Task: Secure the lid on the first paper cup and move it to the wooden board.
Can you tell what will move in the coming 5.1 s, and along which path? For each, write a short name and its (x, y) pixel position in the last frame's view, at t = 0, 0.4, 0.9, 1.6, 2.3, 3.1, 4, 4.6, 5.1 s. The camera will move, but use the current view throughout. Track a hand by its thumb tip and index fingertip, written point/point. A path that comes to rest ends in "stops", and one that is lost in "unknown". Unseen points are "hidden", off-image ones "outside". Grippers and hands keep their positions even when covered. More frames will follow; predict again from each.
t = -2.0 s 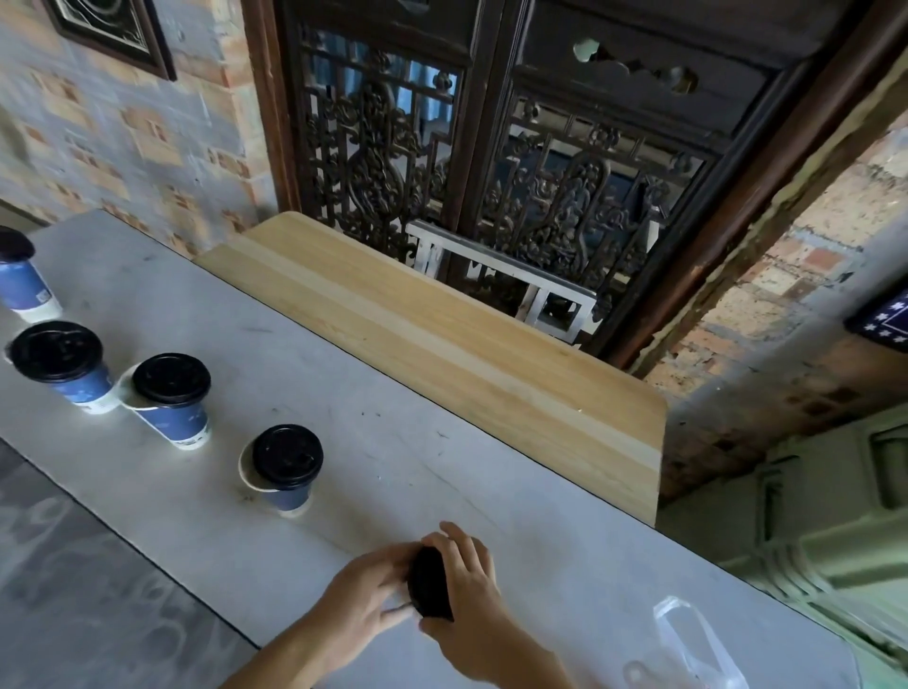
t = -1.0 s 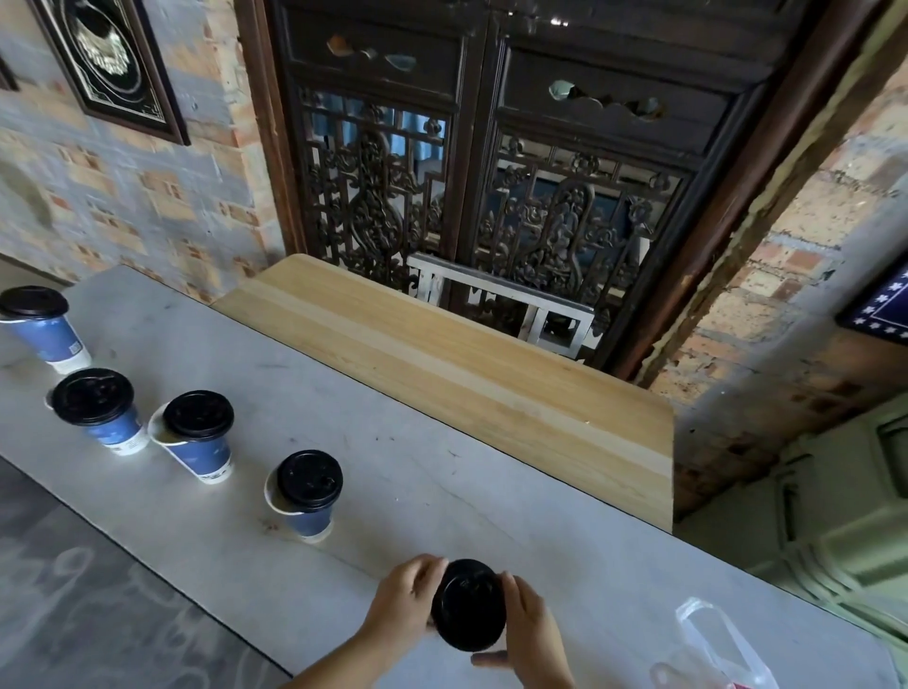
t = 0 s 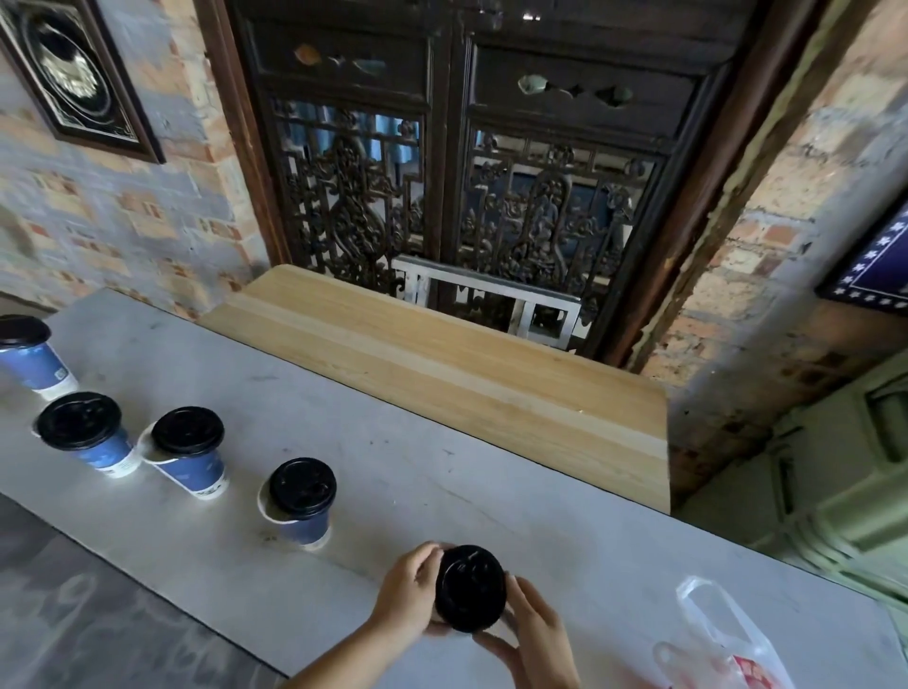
blue paper cup with black lid: (470, 590) (475, 600) (474, 598) (477, 600) (472, 592) (475, 585) (475, 606) (468, 600) (467, 608)
left hand: (438, 546)/(459, 554) (453, 550)/(457, 577) (450, 552)/(459, 571) (450, 556)/(459, 569) (435, 563)/(455, 565) (447, 546)/(461, 554) (440, 567)/(459, 575) (438, 555)/(450, 565) (446, 567)/(464, 566)
right hand: (500, 575)/(480, 579) (503, 561)/(482, 569) (504, 566)/(484, 577) (507, 568)/(483, 565) (505, 584)/(489, 583) (500, 562)/(484, 563) (506, 580)/(481, 575) (502, 573)/(484, 586) (488, 597)/(479, 581)

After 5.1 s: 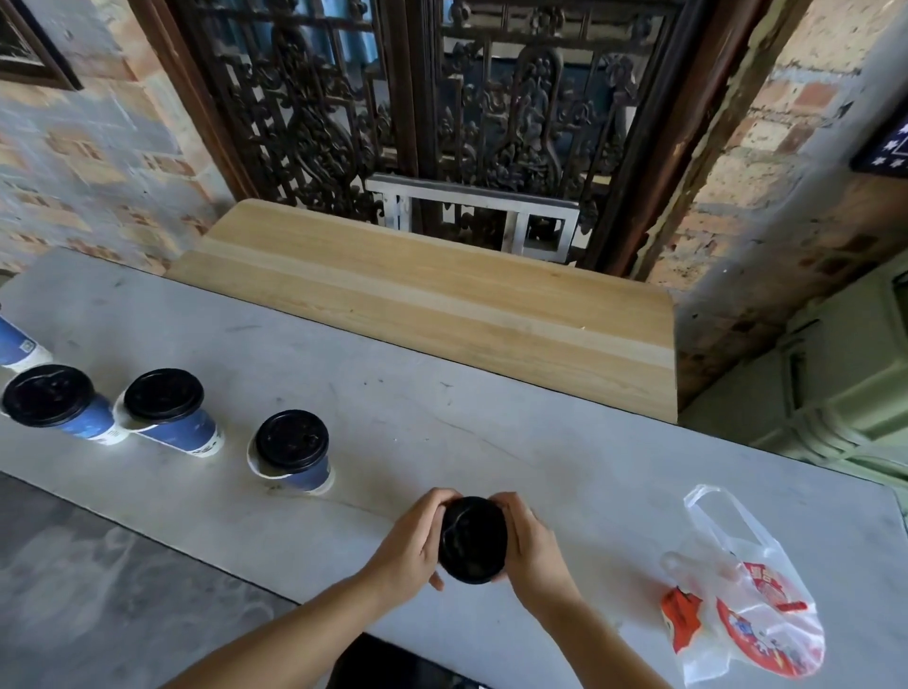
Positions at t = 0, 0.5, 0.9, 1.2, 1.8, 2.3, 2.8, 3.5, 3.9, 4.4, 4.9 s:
blue paper cup with black lid: (472, 541) (474, 533) (474, 513) (482, 500) (487, 467) (447, 392) (457, 369) (452, 333) (487, 312) (500, 319) (497, 318)
left hand: (448, 505)/(466, 502) (438, 499)/(453, 509) (434, 487)/(454, 499) (441, 478)/(460, 495) (424, 493)/(398, 466) (421, 496)/(397, 470) stops
right hand: (493, 529)/(483, 515) (508, 509)/(486, 500) (460, 552)/(479, 478) (457, 519)/(484, 464) (474, 519)/(473, 485) (471, 415)/(469, 377) (453, 349)/(437, 328) (477, 327)/(461, 295) (469, 349)/(492, 329) (468, 353)/(490, 339) (463, 356)/(494, 338)

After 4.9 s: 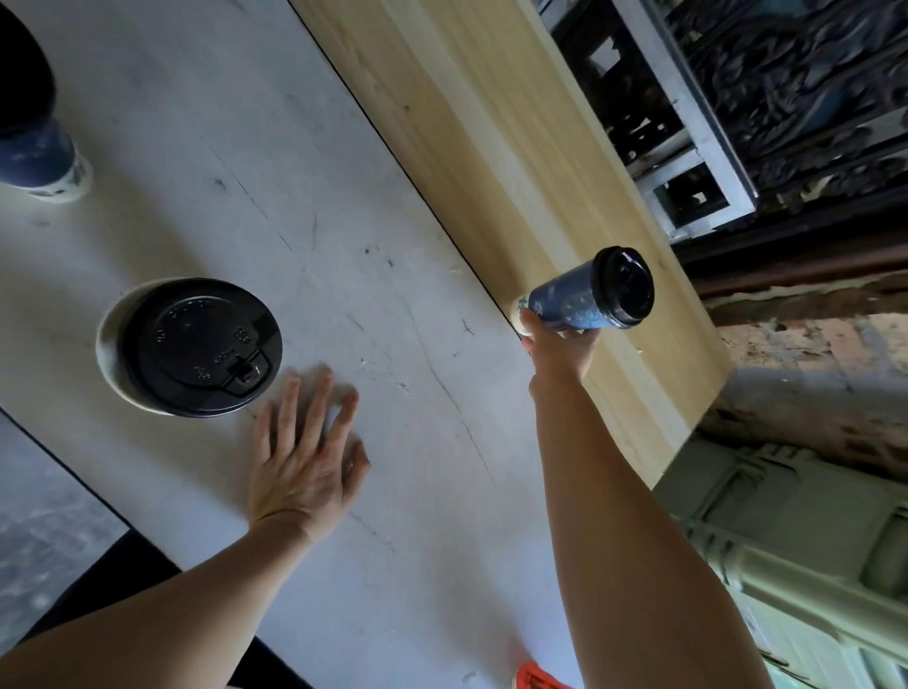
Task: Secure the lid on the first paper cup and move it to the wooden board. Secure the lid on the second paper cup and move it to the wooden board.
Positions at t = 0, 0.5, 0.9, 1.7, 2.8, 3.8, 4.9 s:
blue paper cup with black lid: (589, 294) (494, 221) (494, 221) (569, 224) (549, 271) stops
left hand: (353, 444)/(343, 391) (352, 446)/(342, 392) (351, 447)/(340, 393) (349, 446)/(341, 391) (351, 450)/(342, 392) (87, 463)/(71, 426) (176, 300)/(215, 301)
right hand: (515, 312)/(563, 311) (522, 342)/(532, 328) (525, 163)/(581, 64) (522, 238)/(570, 227) (503, 344)/(548, 322) (256, 495)/(359, 378) (199, 340)/(257, 315)

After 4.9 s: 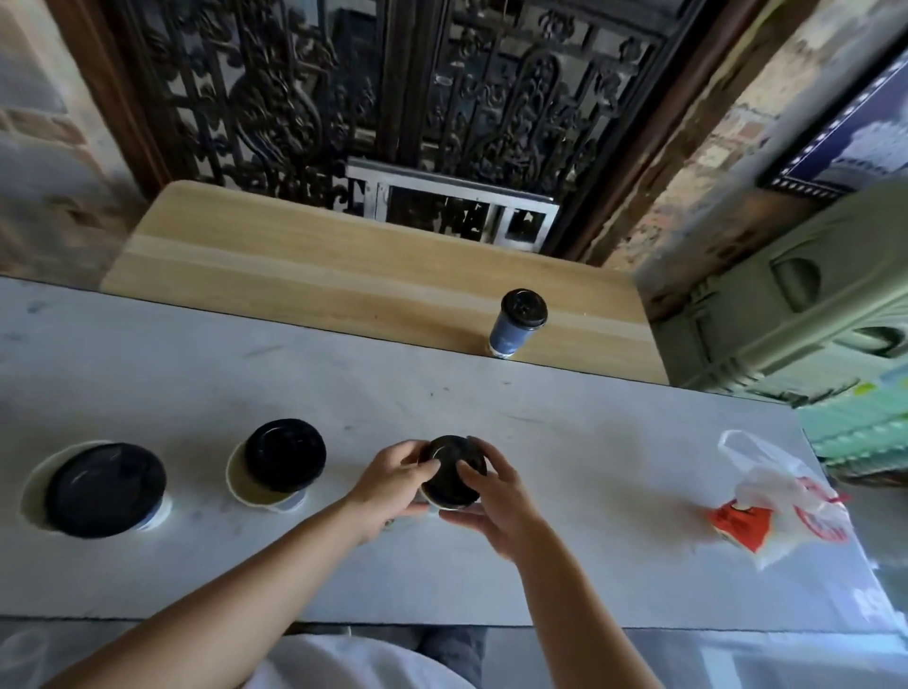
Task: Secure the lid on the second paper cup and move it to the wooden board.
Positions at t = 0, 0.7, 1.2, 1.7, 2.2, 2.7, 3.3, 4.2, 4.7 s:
blue paper cup with black lid: (450, 473) (452, 486) (442, 490) (451, 499) (455, 505) stops
left hand: (435, 460)/(443, 451) (466, 526)/(453, 462) (473, 519)/(452, 460) (470, 539)/(449, 473) (428, 468)/(451, 472) (425, 465)/(443, 470) (425, 468)/(443, 470) (409, 484)/(414, 507) (423, 484)/(434, 496)
right hand: (455, 468)/(458, 442) (438, 477)/(463, 442) (443, 516)/(428, 443) (455, 485)/(453, 454) (473, 476)/(458, 469) (482, 479)/(460, 480) (483, 483)/(461, 474) (478, 484)/(454, 483) (482, 496)/(463, 484)

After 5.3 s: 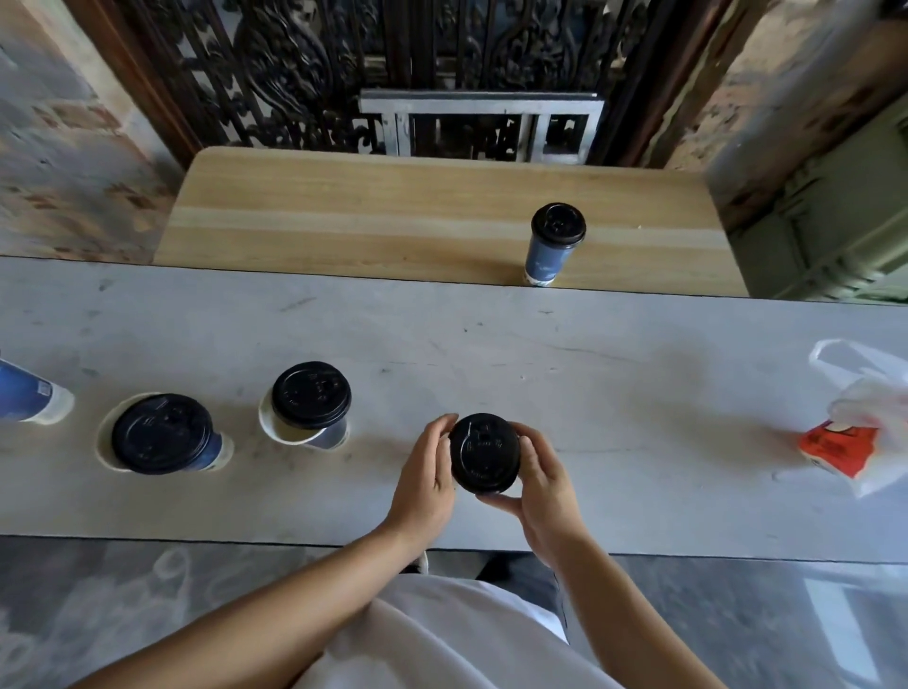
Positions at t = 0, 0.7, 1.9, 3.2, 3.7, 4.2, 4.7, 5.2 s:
blue paper cup with black lid: (484, 453) (479, 411) (477, 410) (536, 332) (526, 305) (516, 278) (526, 272) (468, 235)
left hand: (445, 434)/(461, 419) (445, 375)/(459, 388) (430, 382)/(454, 395) (456, 446)/(410, 446) stops
right hand: (517, 438)/(498, 430) (508, 393)/(483, 395) (498, 420)/(481, 401) (567, 340)/(539, 311) unknown

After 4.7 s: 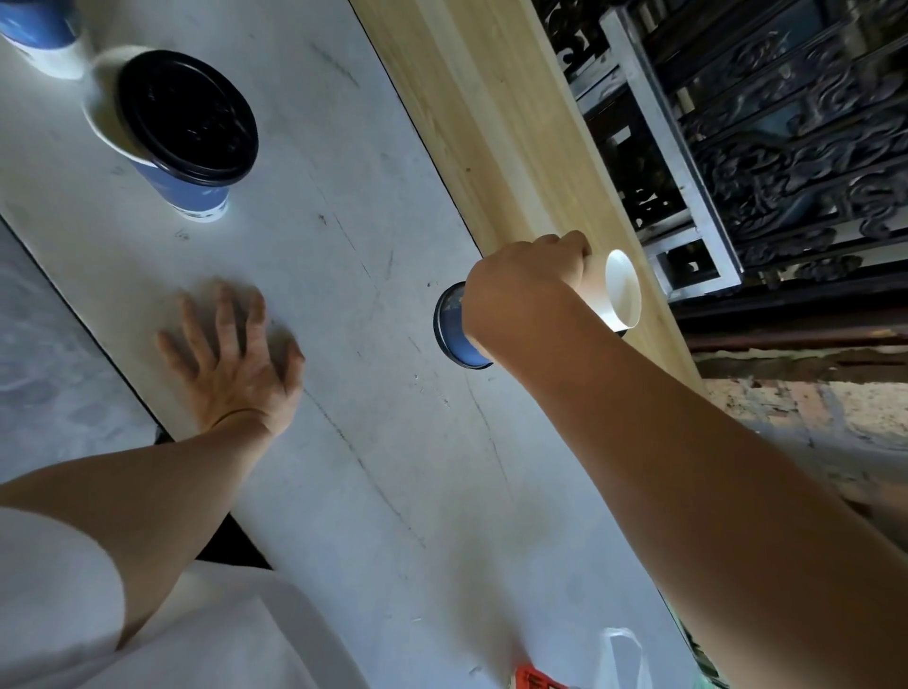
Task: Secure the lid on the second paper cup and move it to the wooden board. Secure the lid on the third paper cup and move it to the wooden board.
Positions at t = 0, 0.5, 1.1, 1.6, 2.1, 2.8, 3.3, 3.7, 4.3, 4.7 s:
blue paper cup with black lid: (532, 308) (535, 211) (530, 191) (518, 194) stops
blue paper cup with black lid: (179, 129) (179, 129) (179, 129) (179, 129) (179, 129) (179, 129) (179, 129) (197, 142) (254, 180) (254, 182)
left hand: (292, 348)/(250, 297) (292, 348)/(249, 297) (297, 352)/(251, 301) (295, 353)/(251, 304) (296, 353)/(258, 307) (85, 232)/(118, 261) (74, 134)/(138, 98) (141, 120)/(213, 141) (250, 125)/(300, 136) (252, 156)/(311, 126)
right hand: (519, 333)/(514, 307) (491, 223)/(534, 199) (491, 193)/(531, 193) (478, 239)/(516, 227) (372, 392)/(389, 354) (290, 299)/(295, 285) (259, 86)/(267, 97) (216, 98)/(213, 94) (292, 199)/(288, 170) (277, 201)/(306, 181)

